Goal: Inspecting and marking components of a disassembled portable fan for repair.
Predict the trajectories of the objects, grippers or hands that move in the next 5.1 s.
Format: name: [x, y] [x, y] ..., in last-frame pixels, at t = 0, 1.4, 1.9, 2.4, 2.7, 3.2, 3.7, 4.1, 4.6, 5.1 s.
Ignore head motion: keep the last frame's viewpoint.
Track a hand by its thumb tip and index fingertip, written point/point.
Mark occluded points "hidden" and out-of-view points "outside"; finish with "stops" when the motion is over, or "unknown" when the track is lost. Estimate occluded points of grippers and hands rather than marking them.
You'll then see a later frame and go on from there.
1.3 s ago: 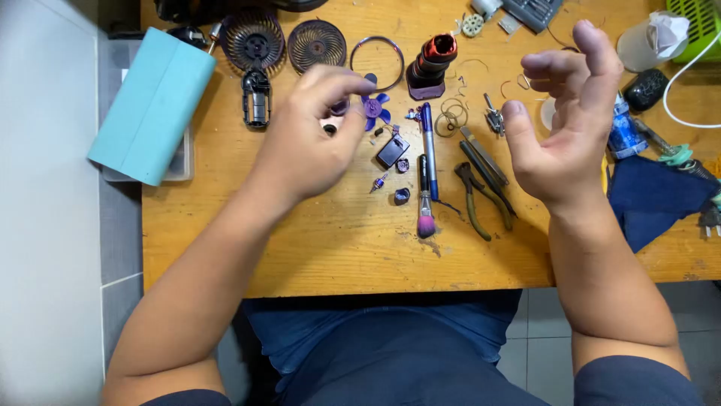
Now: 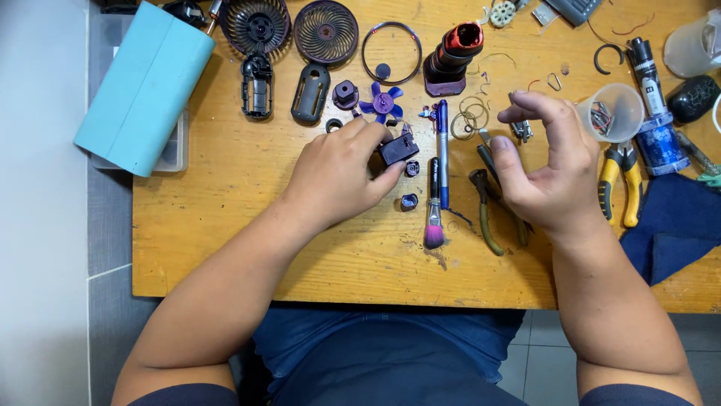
black battery box with wires: [398, 150] [442, 180] [374, 166] [344, 171] [348, 181] stops
small blue motor casing: [409, 202] [409, 202] [409, 202] [417, 201] [427, 187] [432, 193] [429, 198] [427, 195] [431, 193] [429, 199]
left hand: [399, 168]/[383, 142] [417, 191]/[436, 154] [364, 189]/[356, 165] [334, 194]/[317, 176] [383, 190]/[388, 153] [425, 205]/[436, 184] [423, 206]/[434, 186] [423, 207]/[432, 185] [423, 215]/[436, 188] [418, 222]/[424, 201]
right hand: [503, 134]/[517, 99] [442, 194]/[445, 158] [413, 230]/[421, 192] [413, 225]/[418, 201] [422, 206]/[421, 184] [430, 204]/[444, 181] [428, 211]/[424, 198] [424, 221]/[421, 198] [434, 221]/[429, 207] [441, 218]/[437, 199]

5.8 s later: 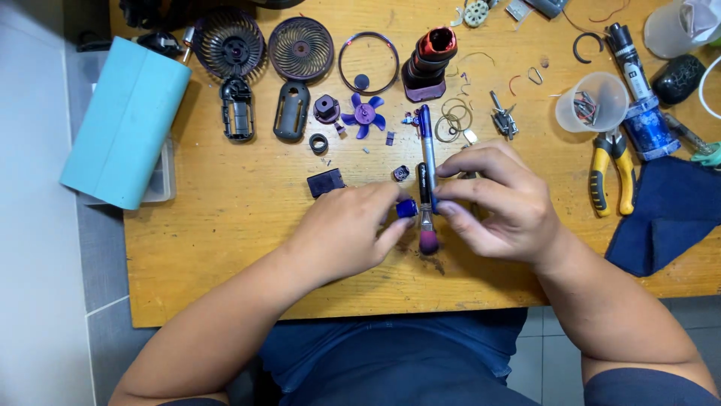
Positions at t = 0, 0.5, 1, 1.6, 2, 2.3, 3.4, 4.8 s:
small blue motor casing: [406, 208] [387, 227] stops
small motor rotor with copper windings: [373, 185] [373, 185] [365, 184] [377, 187] [374, 183] [370, 183] [362, 172] [359, 174]
blue and silver marker pen: [429, 158] [429, 158] [429, 158] [429, 158] [429, 158] [413, 181] [444, 204] [477, 159]
dark blue marker cap: [425, 122] [425, 122] [425, 122] [425, 122] [425, 122] [411, 137] [449, 132] hidden
left hand: [405, 225]/[395, 205] [390, 224]/[368, 175] [362, 187]/[356, 177] [371, 191]/[380, 180] [371, 186]/[380, 161] [372, 181]/[385, 166] [368, 178]/[381, 148] [354, 176]/[369, 157]
right hand: [442, 205]/[438, 191] [477, 171]/[475, 167] [514, 143]/[512, 137] [501, 165]/[466, 151] [432, 174]/[436, 166] [412, 180]/[411, 169] [457, 171]/[436, 159] [476, 151]/[458, 140]

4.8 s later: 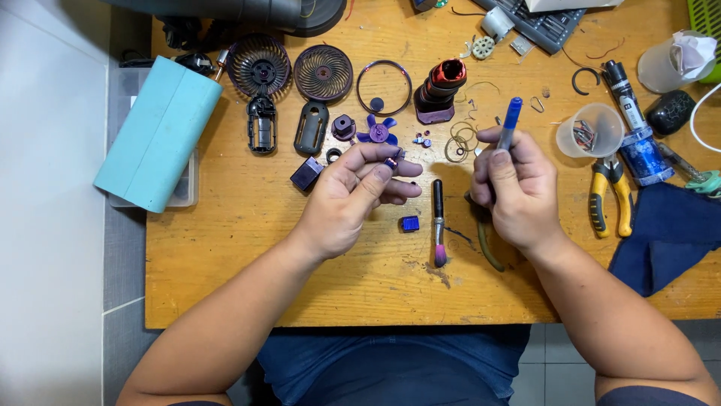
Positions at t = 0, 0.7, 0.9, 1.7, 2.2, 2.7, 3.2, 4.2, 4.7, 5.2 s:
small motor rotor with copper windings: [391, 164] [404, 176] [404, 177] [406, 182] [411, 188] [412, 190] [412, 189] [414, 192] [415, 197] [413, 199]
blue and silver marker pen: [505, 140] [493, 146] [502, 149] [499, 202] [488, 211] [480, 213] [484, 213] [483, 215] [483, 220] [485, 222]
dark blue marker cap: hidden hidden [475, 186] [442, 165] stops
left hand: [384, 168]/[398, 153] [399, 181]/[411, 165] [400, 184]/[411, 166] [402, 195]/[403, 179] [403, 199]/[412, 183] [403, 199]/[414, 184] [403, 199]/[413, 186] [409, 207]/[410, 189] [411, 212]/[410, 194] [413, 215]/[408, 195]
right hand: [500, 148]/[482, 139] [481, 159]/[476, 150] [490, 154]/[487, 147] [483, 212]/[476, 184] [455, 212]/[461, 195] [449, 213]/[455, 199] [455, 213]/[462, 199] [453, 213]/[458, 200] stops

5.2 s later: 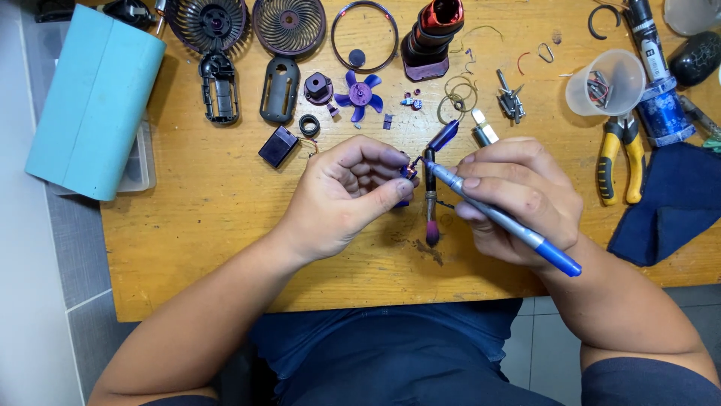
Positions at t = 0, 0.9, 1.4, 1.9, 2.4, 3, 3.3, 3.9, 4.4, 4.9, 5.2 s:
blue and silver marker pen: [502, 218] [500, 219] [505, 218] [514, 216] [531, 215] [523, 208] [502, 214] [497, 211] [496, 216] [525, 187] [523, 193]
left hand: [408, 190]/[403, 165] [410, 191]/[403, 166] [409, 190]/[402, 169] [409, 189]/[408, 174] [405, 180]/[400, 150] [406, 183]/[394, 143] [407, 185]/[397, 165] [405, 185]/[390, 169] stops
right hand: [459, 204]/[465, 187] [456, 206]/[462, 189] [461, 204]/[468, 186] [464, 206]/[471, 184] [485, 208]/[488, 185] [475, 202]/[475, 174] [460, 205]/[458, 172] [454, 198]/[453, 171] [450, 203]/[450, 176] [479, 185]/[471, 160] [475, 193]/[466, 165]

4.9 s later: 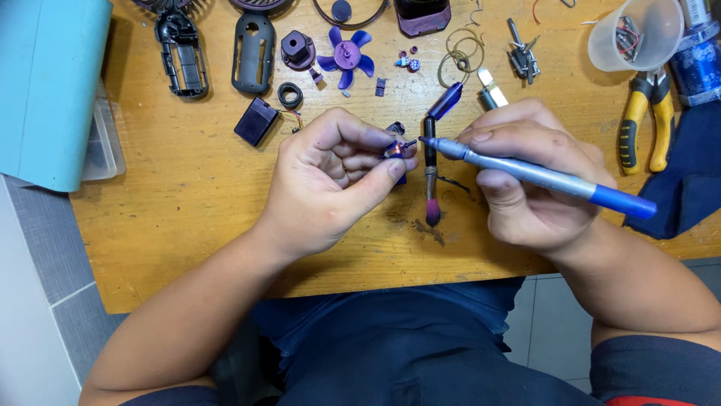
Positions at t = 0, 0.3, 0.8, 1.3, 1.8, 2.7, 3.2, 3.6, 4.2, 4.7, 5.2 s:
blue and silver marker pen: [537, 175] [535, 181] [521, 193] [503, 210] [498, 209] [499, 214] [505, 216] [494, 220] [522, 224] [494, 219] [493, 218]
left hand: [400, 170]/[385, 148] [400, 172]/[385, 151] [402, 171]/[386, 152] [402, 172]/[386, 153] [403, 172]/[386, 154] [403, 169]/[392, 163] [402, 166]/[392, 166] [402, 167]/[393, 163] [368, 144]/[394, 156] [383, 155]/[401, 170] [378, 151]/[400, 169]
right hand: [485, 174]/[476, 142] [480, 182]/[470, 149] [464, 190]/[458, 156] [452, 195]/[452, 165] [450, 196]/[449, 165] [450, 199]/[451, 169] [459, 204]/[457, 173] [454, 206]/[453, 176] [471, 213]/[475, 179] [445, 205]/[446, 176] [446, 204]/[448, 175]

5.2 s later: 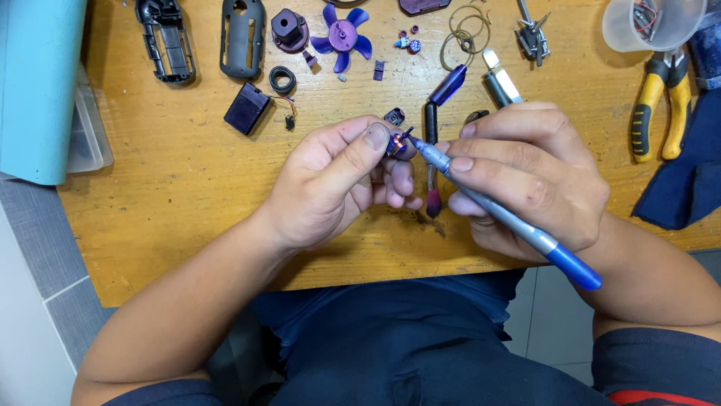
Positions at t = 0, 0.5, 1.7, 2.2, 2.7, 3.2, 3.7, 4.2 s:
small motor rotor with copper windings: [397, 144] [398, 144] [401, 148] [403, 155] [414, 170] [417, 177] [403, 150] [408, 156]
blue and silver marker pen: [505, 211] [511, 209] [522, 166] [498, 163] [478, 184] [518, 162] [531, 212] [526, 216]
left hand: [381, 138]/[404, 156] [382, 140]/[396, 152] [389, 164]/[412, 122] [402, 178]/[401, 146] [413, 186]/[418, 160] [412, 189]/[419, 179] [391, 160]/[405, 153] [398, 167]/[411, 162]
right hand: [453, 196]/[456, 164] [462, 193]/[462, 162] [476, 166]/[481, 136] [423, 192]/[467, 144] [423, 181]/[448, 175] [480, 164]/[490, 132] [477, 203]/[476, 169] [473, 210]/[472, 177]

